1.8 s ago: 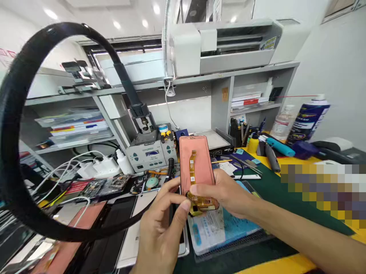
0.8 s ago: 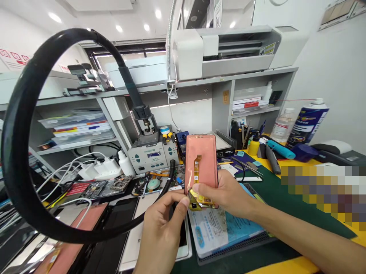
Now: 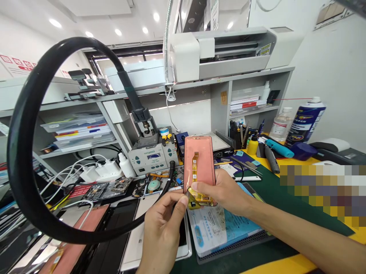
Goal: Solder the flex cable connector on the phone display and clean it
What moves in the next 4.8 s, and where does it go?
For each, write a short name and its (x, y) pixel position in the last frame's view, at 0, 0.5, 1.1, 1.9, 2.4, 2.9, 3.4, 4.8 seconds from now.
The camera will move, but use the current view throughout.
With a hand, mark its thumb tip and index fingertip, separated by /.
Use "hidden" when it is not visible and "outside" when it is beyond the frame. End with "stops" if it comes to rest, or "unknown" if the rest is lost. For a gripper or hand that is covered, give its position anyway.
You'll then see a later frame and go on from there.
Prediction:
left hand: (189, 198)/(192, 203) (190, 197)/(193, 196) (191, 192)/(194, 195) (186, 194)/(189, 202) (186, 195)/(187, 200) (183, 194)/(183, 202) (181, 198)/(178, 190) (182, 194)/(185, 192)
right hand: (193, 185)/(193, 190) (193, 184)/(195, 190) (197, 184)/(205, 195) (195, 191)/(204, 202) (194, 188)/(207, 196) (191, 186)/(195, 193) (196, 189)/(201, 204) (197, 184)/(207, 207)

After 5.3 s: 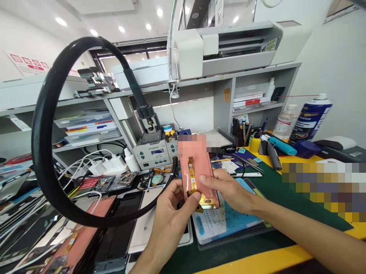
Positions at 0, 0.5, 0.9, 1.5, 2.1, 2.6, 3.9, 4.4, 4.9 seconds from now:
copper-backed phone display with flex cable: (197, 172) (196, 176) (178, 164) (183, 166) (167, 171) (172, 177) (173, 180) (167, 174) (169, 173)
left hand: (200, 190)/(197, 187) (190, 186)/(194, 188) (179, 183)/(181, 179) (180, 170)/(191, 173) (171, 168)/(180, 160) (176, 171)/(185, 166) (178, 173)/(187, 168) (172, 169)/(182, 163) (176, 168)/(183, 159)
right hand: (198, 177)/(209, 197) (198, 178)/(195, 190) (195, 187)/(194, 190) (194, 185)/(198, 192) (199, 198)/(200, 188) (194, 203)/(189, 196) (199, 215)/(190, 217) (185, 214)/(200, 229) (184, 209)/(190, 222)

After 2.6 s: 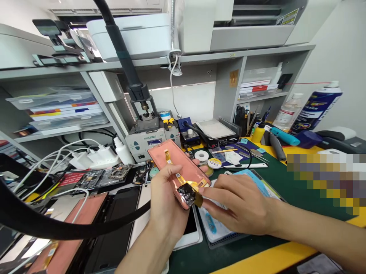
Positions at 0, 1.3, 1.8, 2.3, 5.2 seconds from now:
left hand: (183, 165)/(193, 158) (186, 167)/(196, 161) (180, 162)/(191, 155) (186, 162)/(192, 150) (191, 170)/(203, 158)
right hand: (207, 201)/(202, 194) (214, 215)/(203, 218) (199, 217)/(217, 232) (199, 212)/(205, 224) unknown

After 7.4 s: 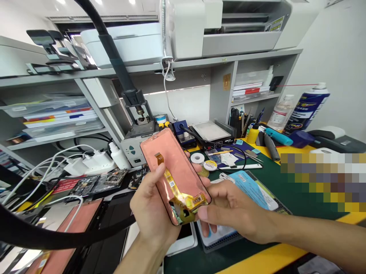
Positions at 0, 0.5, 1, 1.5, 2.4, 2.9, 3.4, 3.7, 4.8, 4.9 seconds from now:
copper-backed phone display with flex cable: (174, 174) (175, 174) (174, 173) (177, 178) (181, 166) (188, 169) (181, 177) (180, 179) (181, 184) (180, 184)
left hand: (167, 164)/(185, 158) (169, 163)/(188, 160) (175, 166)/(190, 157) (180, 167)/(188, 158) (192, 168)/(186, 156) (188, 157)/(200, 159) (182, 166)/(198, 167) (178, 162)/(191, 164) (183, 166)/(179, 176) (179, 165)/(178, 171)
right hand: (196, 214)/(203, 226) (199, 215)/(201, 231) (193, 203)/(202, 226) (191, 205)/(205, 218) (195, 201)/(192, 197) (201, 201)/(199, 204) (196, 208)/(197, 208) (196, 211)/(198, 211) (201, 219)/(202, 217) (202, 217)/(202, 216)

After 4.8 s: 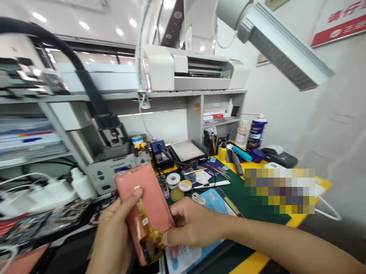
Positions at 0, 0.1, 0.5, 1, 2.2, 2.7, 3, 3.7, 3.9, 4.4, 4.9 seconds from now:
copper-backed phone display with flex cable: (145, 212) (144, 212) (143, 214) (141, 216) (142, 217) (142, 217) (143, 217) (147, 202) (144, 204) (139, 206) (138, 205)
left hand: (147, 192)/(144, 203) (144, 191)/(144, 198) (137, 193)/(137, 209) (136, 194)/(136, 209) (139, 190)/(142, 207) (138, 189)/(141, 206) (142, 194)/(142, 204) (152, 194)/(166, 192) (141, 192)/(160, 185) (137, 194)/(155, 182) (137, 195)/(156, 185)
right hand: (164, 249)/(166, 247) (164, 247)/(166, 246) (160, 250)/(161, 251) (159, 253)/(161, 251) (162, 252)/(162, 250) (163, 250)/(162, 249) (163, 251)/(162, 250) (158, 241)/(165, 240) (155, 255)/(164, 245) (154, 256)/(168, 259) (156, 254)/(168, 265)

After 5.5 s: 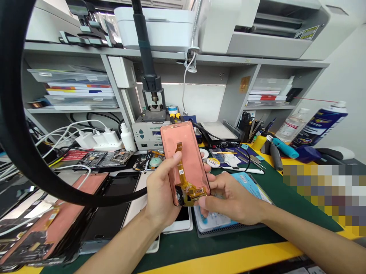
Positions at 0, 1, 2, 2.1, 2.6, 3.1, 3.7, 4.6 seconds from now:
copper-backed phone display with flex cable: (185, 163) (177, 158) (184, 162) (185, 162) (187, 164) (186, 163) (182, 157) (186, 154)
left hand: (183, 153)/(199, 149) (171, 149)/(196, 150) (172, 151)/(203, 155) (173, 150)/(204, 155) (182, 161)/(204, 156) (181, 162)/(205, 156) (191, 178)/(197, 164) (197, 181)/(195, 145)
right hand: (198, 203)/(208, 218) (216, 203)/(210, 206) (203, 232)/(185, 201) (202, 232)/(186, 201) (201, 227)/(185, 202) (201, 224)/(185, 202) (207, 211)/(194, 187) (231, 181)/(231, 178)

